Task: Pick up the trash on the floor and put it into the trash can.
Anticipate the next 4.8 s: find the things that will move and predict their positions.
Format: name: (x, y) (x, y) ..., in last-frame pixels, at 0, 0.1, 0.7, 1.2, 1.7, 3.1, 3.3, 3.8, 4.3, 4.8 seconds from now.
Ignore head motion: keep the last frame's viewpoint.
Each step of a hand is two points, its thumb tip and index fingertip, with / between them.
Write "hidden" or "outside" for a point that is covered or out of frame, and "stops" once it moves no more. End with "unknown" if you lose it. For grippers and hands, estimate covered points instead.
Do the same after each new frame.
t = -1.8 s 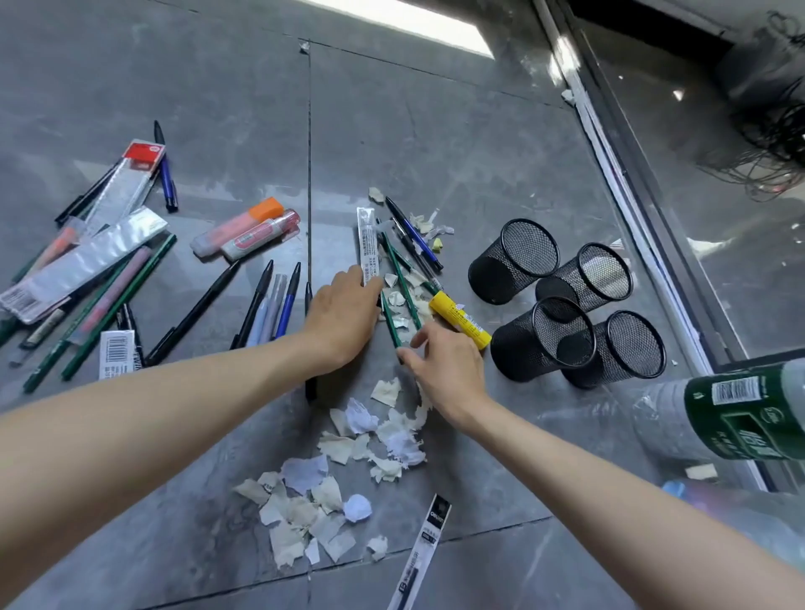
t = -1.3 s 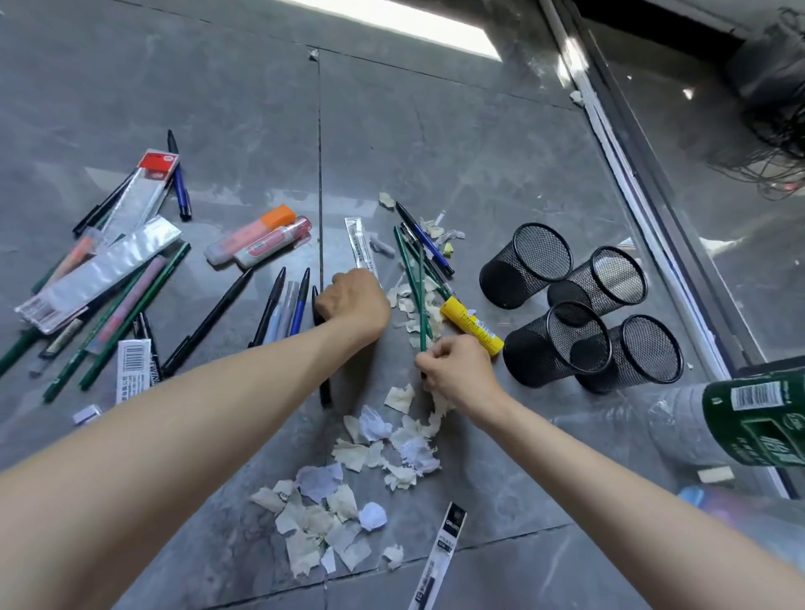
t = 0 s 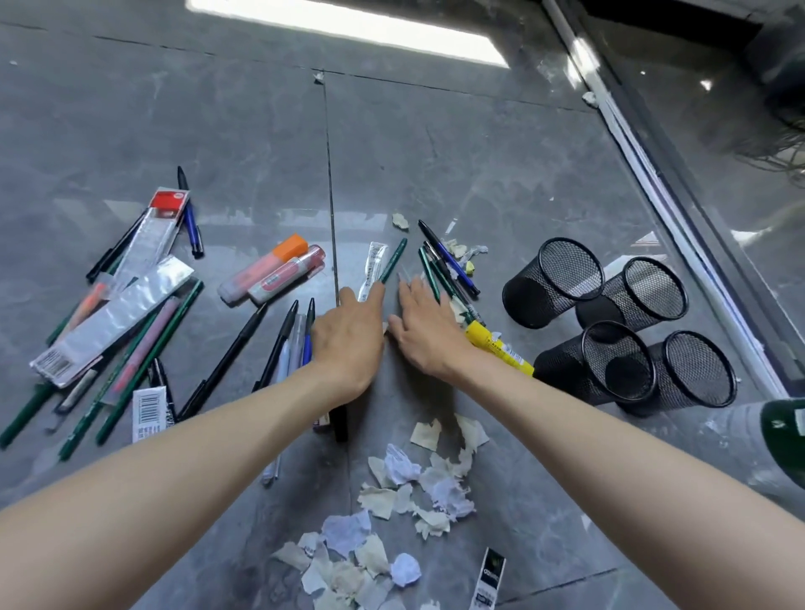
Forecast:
torn paper scraps: (396, 503) (396, 503) (396, 503) (396, 503) (396, 503) (396, 503) (396, 503) (449, 376) (453, 381) (417, 479)
green pencil: (391, 263) (382, 255) (336, 261) stops
refill packet with black end: (372, 269) (370, 260) (356, 341) stops
bunch of pens and green pencils: (444, 270) (444, 270) (442, 277) (451, 258) (450, 270) (505, 286) (520, 287) (507, 300) (526, 337) (465, 402)
left hand: (369, 312)/(372, 289) (358, 307)/(362, 277) (405, 331)/(414, 320) (412, 250)/(414, 215) (417, 272)/(435, 258) (489, 266)/(493, 256) (506, 275)/(526, 245) (461, 348)/(478, 320) (448, 355)/(453, 309) (429, 411)/(438, 358)
right hand: (394, 313)/(403, 277) (407, 323)/(398, 302) (448, 324)/(462, 326) (472, 286)/(474, 287) (437, 300)/(464, 292) (491, 292)/(499, 319) (504, 295)/(507, 324) (486, 311)/(505, 335) (525, 370)/(526, 368) (479, 443)/(492, 376)

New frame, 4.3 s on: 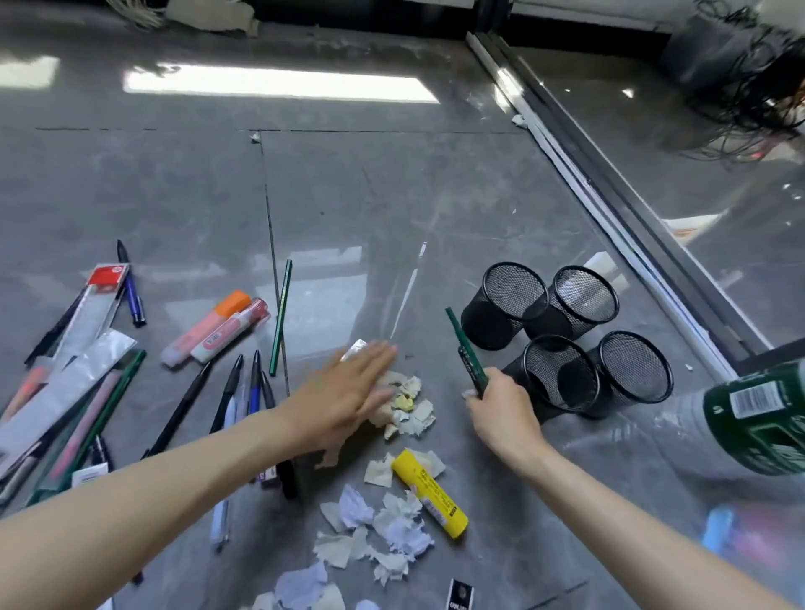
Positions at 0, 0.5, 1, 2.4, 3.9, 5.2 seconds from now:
torn paper scraps: (402, 413) (370, 524) (340, 609) outside (358, 588) (374, 552)
yellow glue stick: (429, 493) (429, 493) (406, 527) (172, 434) (158, 479) (158, 479)
bunch of pens and green pencils: (470, 358) (420, 432) (409, 441) (196, 447) (186, 475) (186, 475)
left hand: (390, 389)/(396, 342) (372, 449)/(383, 393) (384, 486)/(385, 433) (201, 464)/(172, 438) (372, 436)/(365, 397) (391, 546)/(364, 459)
right hand: (473, 391)/(474, 389) (437, 472)/(444, 402) (387, 497)/(435, 500) (237, 498)/(225, 452) outside/(372, 526) (388, 477)/(373, 449)

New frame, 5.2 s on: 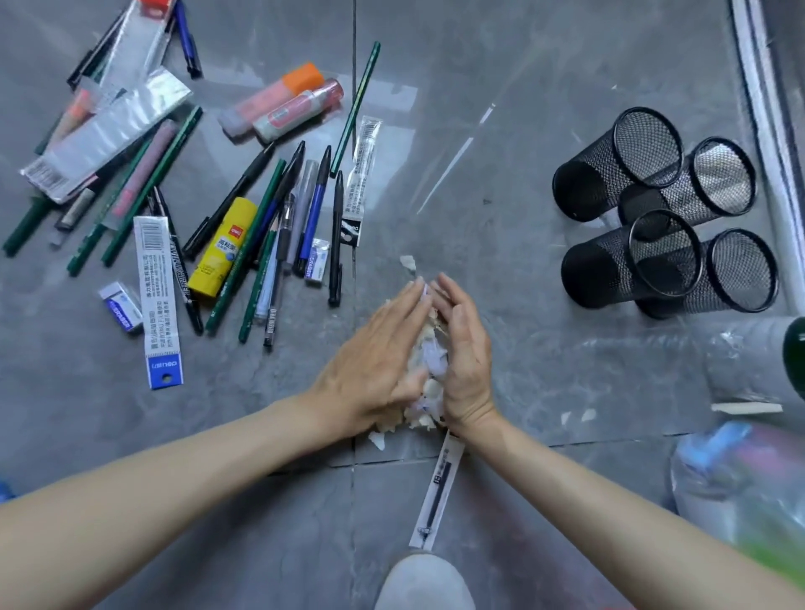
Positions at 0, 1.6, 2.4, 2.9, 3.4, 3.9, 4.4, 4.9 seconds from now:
torn paper scraps: (428, 365) hidden hidden hidden outside hidden hidden hidden
small clump of paper bits: hidden hidden hidden (374, 411) (374, 411) (374, 411) (387, 423) (376, 414)

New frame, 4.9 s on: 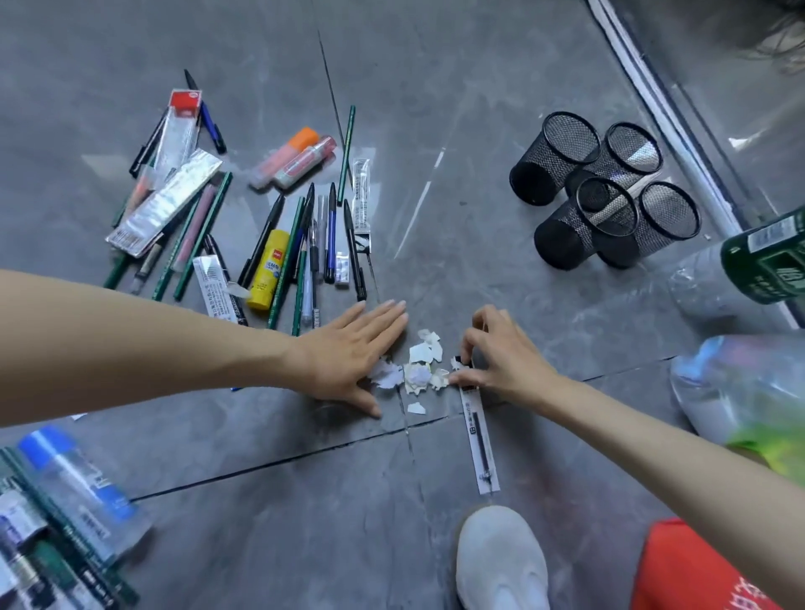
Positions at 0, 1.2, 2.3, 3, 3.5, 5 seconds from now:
small clump of paper bits: (418, 370) (443, 380) (267, 311) outside outside hidden
left hand: (389, 408)/(408, 309) (423, 355)/(437, 356) (266, 312)/(278, 301) outside outside outside
right hand: (445, 378)/(467, 360) (459, 389)/(466, 377) (331, 284)/(334, 279) outside outside outside

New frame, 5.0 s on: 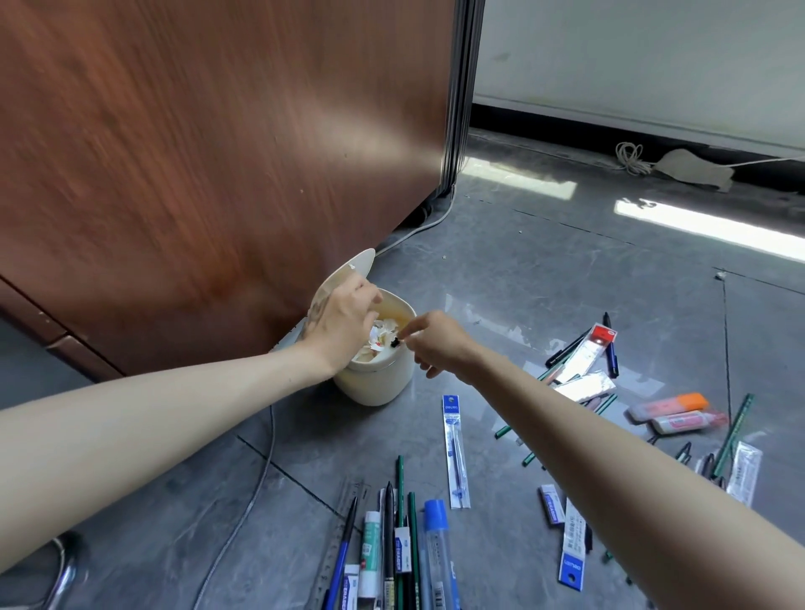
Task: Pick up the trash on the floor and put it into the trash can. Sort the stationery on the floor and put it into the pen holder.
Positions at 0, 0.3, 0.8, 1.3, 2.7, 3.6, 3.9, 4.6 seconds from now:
white trash can lid: (343, 277) (356, 268) (364, 315) (365, 318) (381, 325) (372, 324) (372, 323) (363, 277)
left hand: (370, 311)/(375, 300) (335, 298)/(350, 246) (400, 358)/(400, 338) (390, 361)/(393, 337) (580, 469)/(589, 475) (417, 379)/(405, 324) (399, 367)/(404, 314) (358, 338)/(342, 276)
right hand: (418, 338)/(396, 338) (420, 341)/(402, 321) (429, 362)/(413, 328) (431, 367)/(406, 323) (684, 504)/(661, 495) (615, 488)/(594, 487) (580, 456)/(567, 460) (399, 333)/(370, 300)

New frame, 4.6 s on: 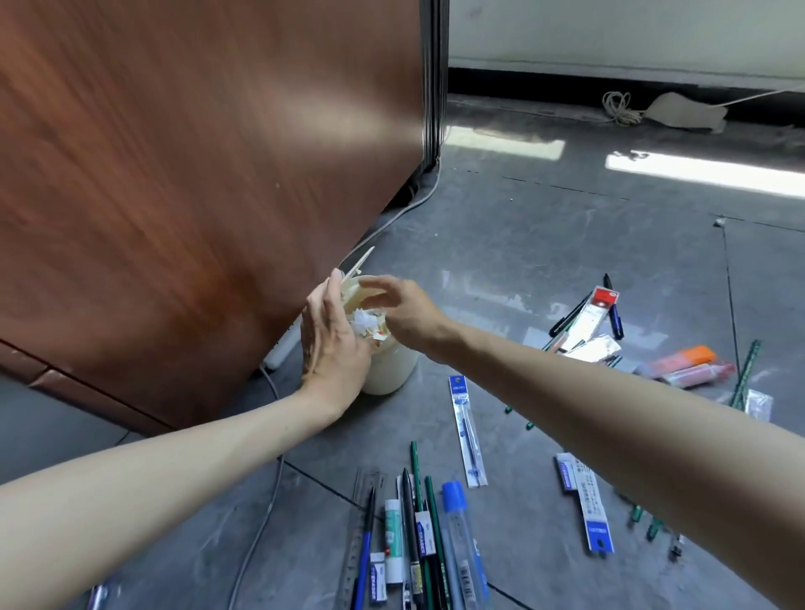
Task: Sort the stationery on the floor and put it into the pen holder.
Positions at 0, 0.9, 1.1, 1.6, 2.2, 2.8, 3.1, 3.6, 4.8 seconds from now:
refill packet with black end: (757, 406) (757, 406) (757, 406) (757, 406) (757, 406) (757, 406) (757, 406) (757, 406) (779, 424)
white trash can lid: (353, 268) (333, 280) hidden hidden hidden hidden hidden hidden hidden
refill packet with blue end: (591, 506) (591, 506) (591, 506) (591, 506) (591, 506) (598, 482) (582, 479) (759, 587) outside
left hand: (356, 330)/(331, 269) (471, 394)/(507, 356) (567, 437)/(601, 405) (733, 531)/(759, 508) (672, 522)/(705, 495) (611, 491)/(640, 490) (571, 486)/(599, 486) (787, 577)/(754, 545) (769, 439)/(736, 423)
right hand: (397, 321)/(364, 290) (680, 503)/(651, 476) outside/(787, 513) outside outside outside outside (785, 532)/(743, 562) (759, 589)/(750, 589)

